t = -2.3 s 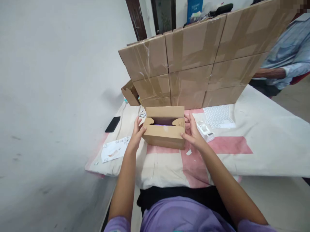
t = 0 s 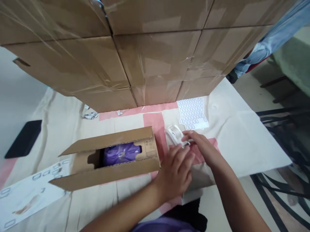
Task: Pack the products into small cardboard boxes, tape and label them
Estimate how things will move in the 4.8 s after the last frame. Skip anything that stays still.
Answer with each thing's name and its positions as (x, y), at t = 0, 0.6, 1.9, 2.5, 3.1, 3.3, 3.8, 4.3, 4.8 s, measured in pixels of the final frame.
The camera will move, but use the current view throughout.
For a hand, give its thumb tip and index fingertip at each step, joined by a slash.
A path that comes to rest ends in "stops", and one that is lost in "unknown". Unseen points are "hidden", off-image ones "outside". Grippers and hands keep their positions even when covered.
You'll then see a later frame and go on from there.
white tape dispenser: (177, 137) (178, 137) (180, 143) stops
left hand: (190, 171)/(194, 155) (187, 144)/(177, 124) (186, 149)/(178, 129) (187, 148)/(178, 129) (187, 150)/(177, 129) (186, 148)/(176, 129) (185, 146)/(176, 129) (185, 148)/(178, 131) (184, 148)/(178, 131)
right hand: (187, 131)/(182, 137) (185, 134)/(183, 143) (185, 148)/(193, 164) (186, 150)/(195, 165) stops

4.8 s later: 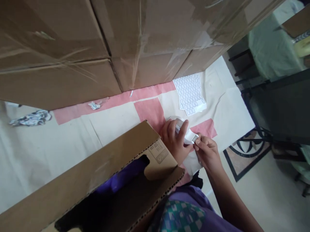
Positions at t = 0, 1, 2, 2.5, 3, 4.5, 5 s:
left hand: (192, 138)/(186, 122) (194, 138)/(186, 122) (197, 145)/(186, 117) (201, 137)/(192, 110) (197, 140)/(191, 111) (200, 140)/(190, 113) unknown

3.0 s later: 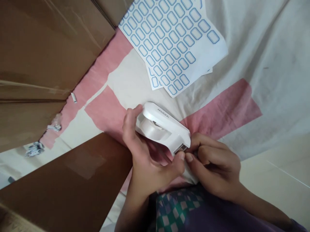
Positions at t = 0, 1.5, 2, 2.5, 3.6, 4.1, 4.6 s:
piece of clear tape: hidden hidden hidden hidden (191, 155) outside outside
left hand: (191, 145)/(135, 105) (192, 152)/(143, 109) unknown
right hand: (186, 154)/(212, 176) (188, 157)/(207, 176) (190, 157)/(209, 177) (188, 159)/(210, 178) (191, 162)/(211, 183) (186, 222)/outside outside

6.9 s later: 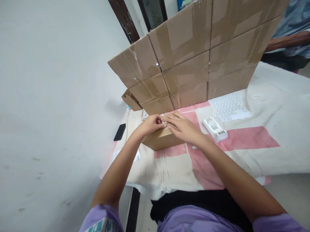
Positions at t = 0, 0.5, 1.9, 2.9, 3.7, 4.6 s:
small brown cardboard box: (162, 135) (162, 134) (165, 132) (154, 126) stops
sheet of blue-bordered labels: (229, 107) (229, 107) (229, 107) (229, 101) (224, 104) (221, 105)
left hand: (168, 127)/(163, 123) (166, 129)/(162, 116) (166, 139)/(164, 126) (239, 105)/(236, 101) (218, 109)/(220, 107) (214, 107)/(216, 109)
right hand: (169, 126)/(163, 121) (169, 127)/(164, 125) (200, 128)/(197, 127) (235, 101)/(238, 94) (225, 108)/(229, 100) (223, 110)/(227, 101)

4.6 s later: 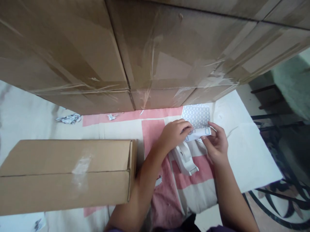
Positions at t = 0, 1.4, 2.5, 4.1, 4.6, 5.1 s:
small brown cardboard box: (70, 175) (70, 175) (70, 175) (145, 166) (147, 165) (94, 174)
sheet of blue-bordered labels: (197, 125) (197, 118) (200, 124) stops
small label sticker: hidden (184, 120) (169, 165) hidden hidden (150, 153)
left hand: (192, 129)/(193, 131) (185, 124)/(187, 119) (138, 231)/outside unknown
right hand: (201, 137)/(207, 124) (210, 126)/(207, 124) (174, 162)/(172, 159) (156, 159)/(168, 143) (156, 161)/(167, 142) (151, 161)/(150, 146)

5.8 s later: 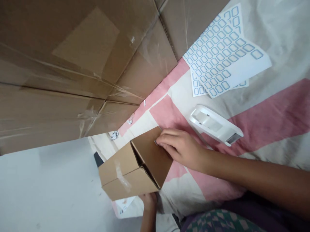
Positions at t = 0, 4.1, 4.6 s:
left hand: (145, 179)/(142, 176) (81, 125)/(85, 124) unknown
right hand: (161, 141)/(156, 147) (58, 143)/(47, 133) (63, 136)/(65, 137)

